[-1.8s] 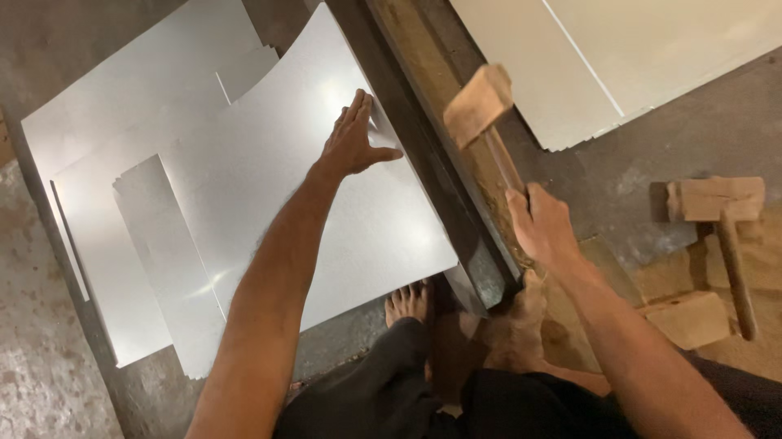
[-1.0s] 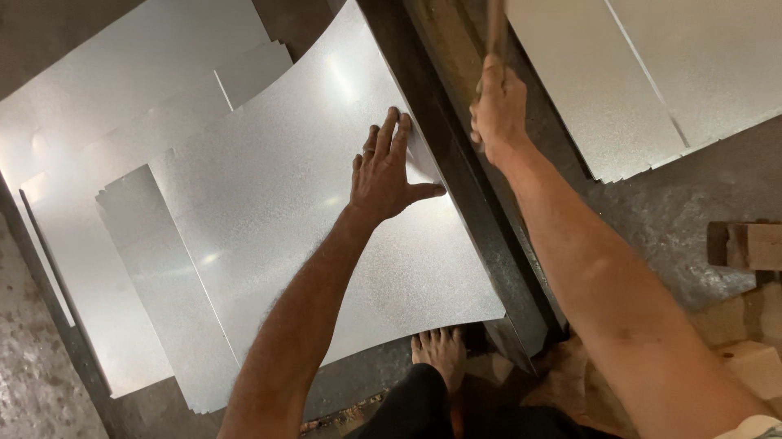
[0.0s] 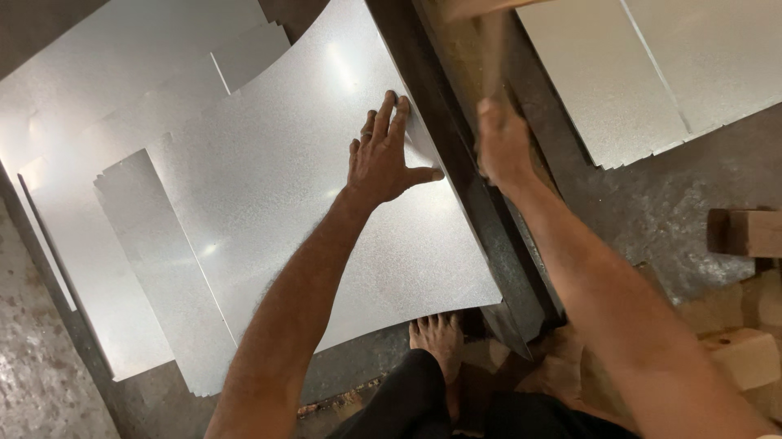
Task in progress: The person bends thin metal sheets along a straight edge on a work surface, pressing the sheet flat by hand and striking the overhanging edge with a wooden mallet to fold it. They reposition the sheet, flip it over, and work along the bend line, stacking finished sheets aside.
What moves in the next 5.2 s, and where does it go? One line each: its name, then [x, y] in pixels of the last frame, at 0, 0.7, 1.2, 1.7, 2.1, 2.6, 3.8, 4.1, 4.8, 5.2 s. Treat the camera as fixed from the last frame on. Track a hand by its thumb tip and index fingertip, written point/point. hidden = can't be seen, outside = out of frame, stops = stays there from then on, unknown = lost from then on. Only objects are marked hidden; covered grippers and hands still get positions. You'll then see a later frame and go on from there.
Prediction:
wooden mallet with a pale block head: [495, 27] [493, 74] [641, 131] [622, 125] [666, 132] [597, 104] [497, 104] [654, 225] [673, 263] [572, 252]
left hand: [444, 180]/[403, 99] [440, 179]/[402, 98] [437, 173]/[401, 93] [433, 173]/[398, 90] [432, 173]/[396, 93] [430, 176]/[393, 95] [426, 181]/[412, 106] [429, 207]/[427, 164] [427, 209]/[425, 159] [426, 207]/[423, 166]
right hand: [511, 88]/[498, 114] [512, 149]/[513, 165] [569, 214]/[569, 229] [571, 220]/[560, 233] [586, 180]/[565, 210] [553, 159]/[540, 179] [506, 193]/[512, 204] [545, 223]/[553, 222] [631, 306]/[603, 316] [582, 315]/[573, 316]

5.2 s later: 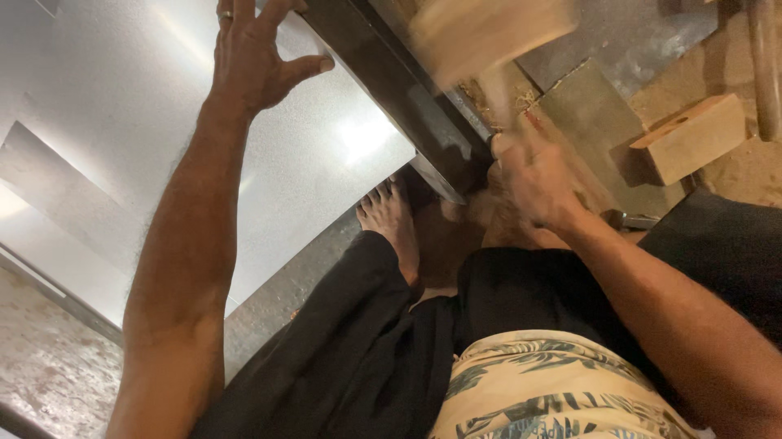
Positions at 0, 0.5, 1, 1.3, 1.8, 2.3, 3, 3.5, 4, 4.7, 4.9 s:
wooden mallet with a pale block head: [492, 59] [574, 28] [435, 29] [449, 43] outside outside outside [591, 7] [575, 8] [517, 20] [517, 20]
creased metal sheet with notched corners: [183, 128] [182, 121] [171, 110] [172, 108] [166, 111] [170, 111] [165, 140] outside outside [117, 195] [107, 186]
left hand: [326, 70]/[300, 15] [327, 68]/[306, 14] [318, 53]/[298, 1] [320, 51]/outside [317, 55]/outside [322, 55]/outside [363, 164]/[349, 123] outside [363, 156]/[366, 163] [208, 269]/[228, 257] [199, 270]/[224, 254]
right hand: [513, 129]/[517, 138] [534, 132]/[527, 163] [480, 98]/[492, 114] [493, 112]/[491, 116] [484, 52]/[480, 76] outside/[474, 19] [572, 58]/[600, 48] [575, 18]/[580, 7] outside [284, 164]/[282, 140] [276, 164]/[281, 142]

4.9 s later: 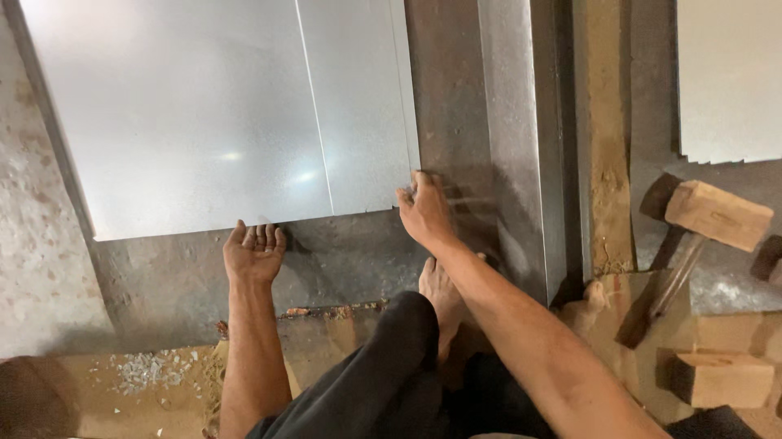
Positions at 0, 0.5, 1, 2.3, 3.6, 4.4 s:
creased metal sheet with notched corners: [232, 98] [216, 54] [226, 69] [244, 67] stops
creased metal sheet with notched corners: [736, 73] [736, 73] [736, 73] outside [623, 86] [619, 78]
left hand: [235, 217]/[259, 213] [239, 214]/[255, 217] [238, 220]/[251, 219] [464, 277]/[472, 255] [365, 129]/[368, 140] [440, 135]/[426, 144]
right hand: [393, 183]/[408, 169] [391, 173]/[406, 168] [386, 167]/[404, 164] [769, 142]/[734, 155] [526, 207]/[539, 182] [504, 144]/[516, 102]

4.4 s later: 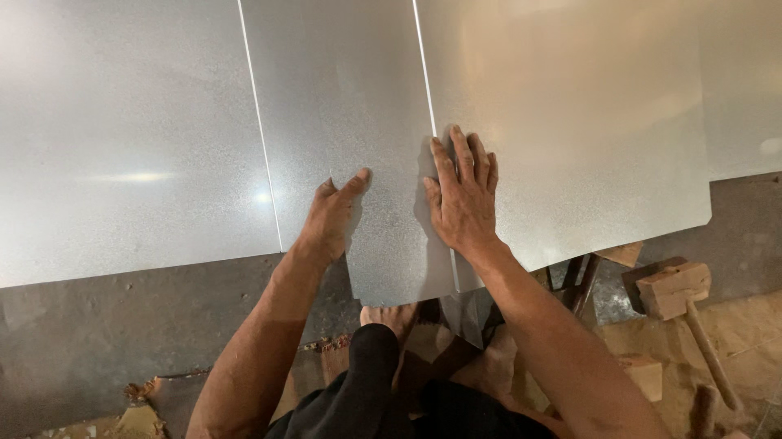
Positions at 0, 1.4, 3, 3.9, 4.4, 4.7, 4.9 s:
wooden mallet with a pale block head: [599, 261] [599, 261] [608, 319] [552, 285] [532, 197] [541, 172] [504, 139]
creased metal sheet with notched corners: [507, 128] [526, 110] [500, 230] [505, 209] [518, 194] [519, 182] [521, 162]
left hand: [366, 173]/[355, 180] [372, 135]/[362, 150] [369, 143]/[367, 141] [379, 137]/[367, 156] [384, 139]/[378, 129] stops
right hand: [426, 181]/[432, 144] [538, 208]/[535, 200] [600, 387]/[609, 392] [526, 345]/[545, 343] [525, 270]/[539, 277] [524, 230]/[535, 235] [520, 215]/[531, 224]

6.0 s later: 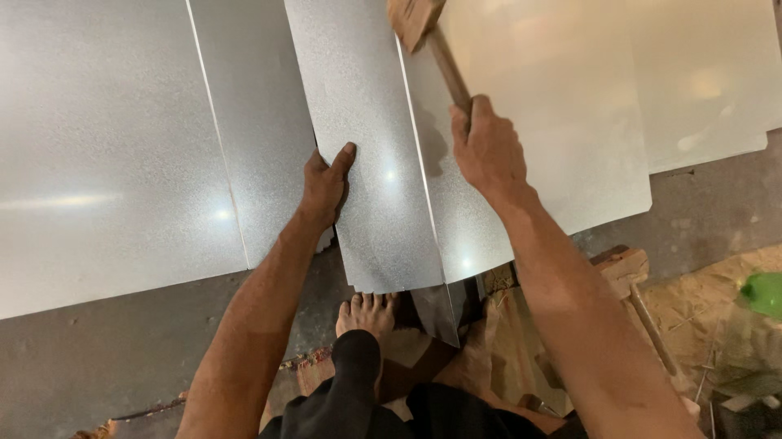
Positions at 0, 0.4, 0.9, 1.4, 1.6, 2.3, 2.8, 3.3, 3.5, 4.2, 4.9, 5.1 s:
wooden mallet with a pale block head: [429, 32] outside outside outside outside [490, 126] [615, 252] [613, 253] [613, 253] [613, 253] [596, 245] [597, 273]
creased metal sheet with notched corners: [477, 122] [473, 117] [473, 116] [473, 120] [474, 124] [471, 145] [460, 142] [307, 169] [283, 180] [276, 180] [292, 177] [264, 171]
left hand: [353, 146]/[347, 148] [353, 148]/[346, 150] [352, 150]/[347, 152] [352, 152]/[346, 153] [352, 151]/[346, 150] [343, 147]/[331, 149] [315, 154]/[315, 151] [85, 229]/[54, 239] [55, 257]/[5, 267] [369, 179]/[384, 150] [412, 220]/[414, 201] [406, 214]/[411, 196]
right hand: [457, 108]/[466, 123] [458, 50]/[465, 64] [440, 15]/[449, 29] outside outside [509, 210]/[505, 224] [586, 286]/[607, 285] [508, 236]/[521, 228] [497, 246]/[496, 253] [444, 240]/[451, 236] [583, 292]/[577, 302] [571, 338]/[558, 341]

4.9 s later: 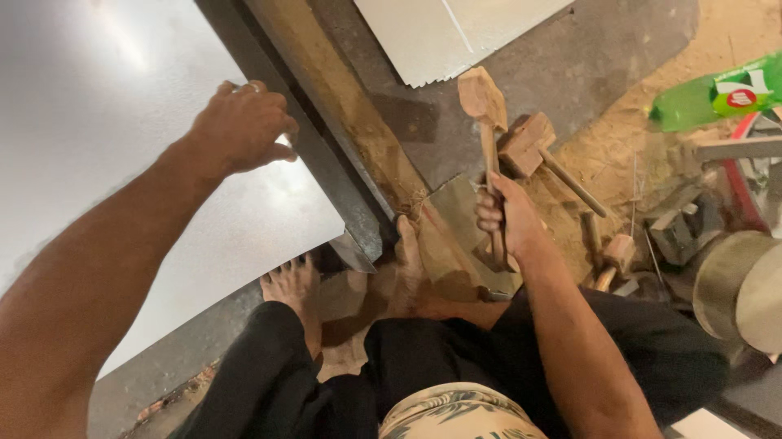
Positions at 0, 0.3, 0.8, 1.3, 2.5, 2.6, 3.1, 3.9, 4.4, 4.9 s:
wooden mallet with a pale block head: [486, 122] [477, 149] [396, 216] [398, 210] [404, 194] [407, 172] [481, 161] [564, 64] outside outside
creased metal sheet with notched corners: [122, 165] [89, 170] [207, 225] [217, 223] [198, 222] [184, 226] [166, 219] [45, 194] [39, 200] [36, 201]
left hand: [291, 165]/[288, 144] [287, 161]/[285, 140] [305, 268]/[306, 241] [308, 262]/[307, 233] [294, 146]/[279, 135] [289, 148]/[275, 135] [286, 153]/[280, 138] [291, 113]/[282, 89] outside outside
right hand: [492, 175]/[489, 186] [476, 224]/[468, 232] [424, 276]/[426, 289] [428, 274]/[430, 292] [443, 242]/[442, 234] [438, 236]/[436, 236] [443, 235]/[433, 246] [417, 85]/[418, 88] outside/[320, 33] outside

